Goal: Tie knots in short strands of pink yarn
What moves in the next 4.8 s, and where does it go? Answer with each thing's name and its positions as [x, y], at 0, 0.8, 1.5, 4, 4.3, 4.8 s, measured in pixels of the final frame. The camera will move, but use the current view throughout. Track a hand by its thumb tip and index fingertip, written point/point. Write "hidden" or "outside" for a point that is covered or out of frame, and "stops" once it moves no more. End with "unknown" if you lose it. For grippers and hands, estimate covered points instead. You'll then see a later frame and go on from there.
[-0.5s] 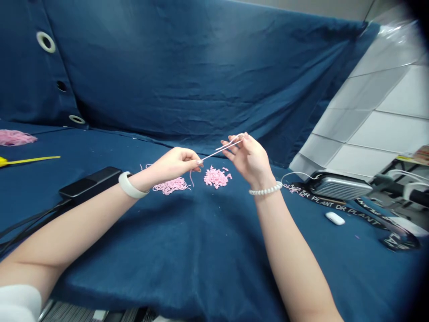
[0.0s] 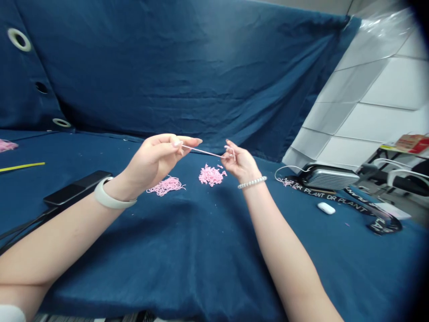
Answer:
short pink yarn strand: [206, 152] [207, 170] [215, 163] [167, 191] [183, 180] [193, 155]
left hand: [186, 145]/[184, 155] [218, 180]/[217, 189] [212, 170]/[211, 179] [182, 153]/[180, 157] [183, 147]/[187, 158] [161, 119]/[160, 137]
right hand: [229, 145]/[232, 140] [197, 153]/[195, 142] [221, 138]/[226, 131] [238, 137]/[231, 115] [169, 188]/[162, 194] [218, 179]/[211, 197]

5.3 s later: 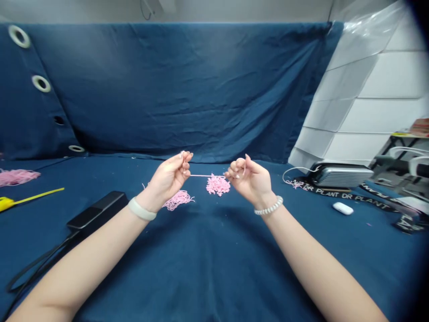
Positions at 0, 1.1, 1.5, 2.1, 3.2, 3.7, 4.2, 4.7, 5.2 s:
short pink yarn strand: [208, 176] [212, 209] [204, 211] [204, 210] [204, 196] [209, 202] [212, 222] [214, 226] [220, 210]
left hand: [185, 156]/[188, 153] [206, 194]/[204, 197] [208, 196]/[207, 197] [210, 200]/[211, 198] [205, 186]/[204, 189] [207, 188]/[204, 190] [220, 208]/[217, 213] [221, 210]/[217, 216] [222, 212]/[219, 216]
right hand: [246, 155]/[243, 167] [220, 183]/[224, 188] [206, 195]/[208, 191] [206, 199]/[211, 194] [203, 199]/[199, 209] [211, 196]/[217, 208] [221, 201]/[224, 210] [218, 208]/[213, 203] [228, 195]/[227, 202]

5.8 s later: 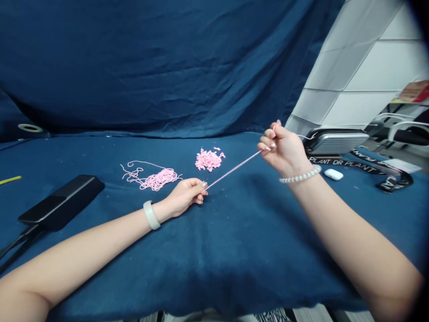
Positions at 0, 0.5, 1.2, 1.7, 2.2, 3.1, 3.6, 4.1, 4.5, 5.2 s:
short pink yarn strand: [233, 170] [210, 182] [202, 209] [202, 209] [203, 208] [201, 199] [200, 184] [208, 201] [208, 200] [205, 210]
left hand: [209, 185]/[205, 191] [191, 163]/[190, 170] [205, 188]/[205, 184] [203, 188]/[195, 183] [205, 190]/[199, 182] [204, 184]/[205, 183] [197, 173]/[195, 176] [205, 183]/[205, 186] [211, 191]/[209, 194] [211, 199]/[195, 197]
right hand: [271, 124]/[278, 127] [223, 173]/[225, 178] [205, 182]/[204, 186] [205, 183]/[204, 187] [201, 186]/[200, 185] [194, 200]/[192, 182] [200, 190]/[192, 199] [214, 195]/[218, 202] [211, 192]/[215, 198] [210, 203]/[213, 206]

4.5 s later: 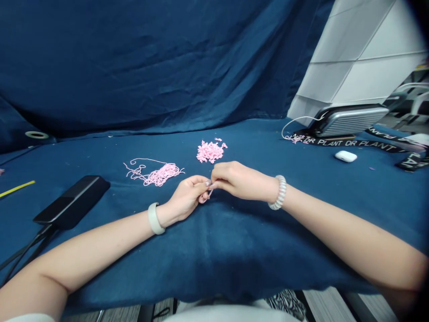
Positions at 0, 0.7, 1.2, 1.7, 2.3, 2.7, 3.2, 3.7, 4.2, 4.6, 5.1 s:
short pink yarn strand: [210, 192] [207, 202] [208, 205] [205, 198] [210, 191] [208, 197] [209, 182] [207, 181] [208, 187] [209, 186] [213, 187]
left hand: [212, 183]/[211, 186] [212, 191]/[196, 190] [214, 195]/[199, 194] [209, 183]/[204, 183] [213, 191]/[210, 200] [212, 189]/[211, 200] [209, 186]/[208, 193] [208, 187]/[205, 194] [209, 189]/[207, 196] [210, 189]/[207, 196] [212, 192]/[211, 196]
right hand: [212, 184]/[216, 189] [211, 194]/[215, 198] [210, 197]/[214, 199] [211, 187]/[211, 194] [210, 181]/[214, 191] [209, 180]/[218, 194] [214, 173]/[210, 179] [211, 176]/[205, 183] [208, 181]/[211, 188] [211, 178]/[214, 186] [214, 172]/[211, 178]

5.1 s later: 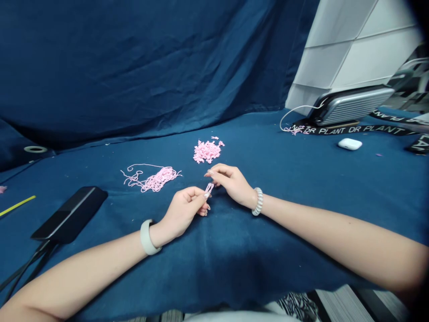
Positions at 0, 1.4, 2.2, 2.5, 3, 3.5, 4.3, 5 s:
left hand: [209, 194]/[209, 198] [211, 194]/[211, 199] [208, 191]/[210, 194] [212, 194]/[215, 195] [211, 193]/[213, 196] [209, 192]/[209, 199] [209, 189]/[213, 192] [212, 195]/[217, 193]
right hand: [208, 173]/[207, 179] [206, 176]/[217, 189] [207, 178]/[212, 187] [206, 179]/[211, 185] [210, 172]/[203, 180] [202, 191]/[197, 186] [207, 180]/[205, 178] [208, 173]/[212, 182]

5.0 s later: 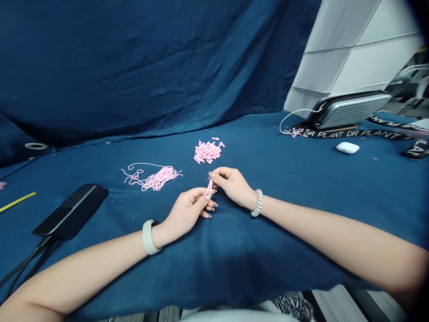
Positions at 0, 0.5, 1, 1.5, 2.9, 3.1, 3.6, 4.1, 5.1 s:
short pink yarn strand: [209, 188] [206, 194] [198, 181] [201, 186] [209, 198] [206, 195] [203, 190] [202, 193] [209, 200]
left hand: [213, 195]/[217, 194] [207, 199]/[213, 206] [202, 187]/[201, 184] [199, 181]/[199, 184] [209, 198]/[206, 198] [208, 193]/[205, 195] [204, 187]/[201, 189] [203, 189]/[198, 193] [212, 197]/[208, 200]
right hand: [209, 173]/[212, 183] [203, 183]/[213, 196] [203, 185]/[207, 191] [206, 182]/[210, 189] [204, 189]/[211, 201] [206, 188]/[209, 196] [206, 183]/[209, 191] [207, 192]/[205, 197] [213, 199]/[211, 203]

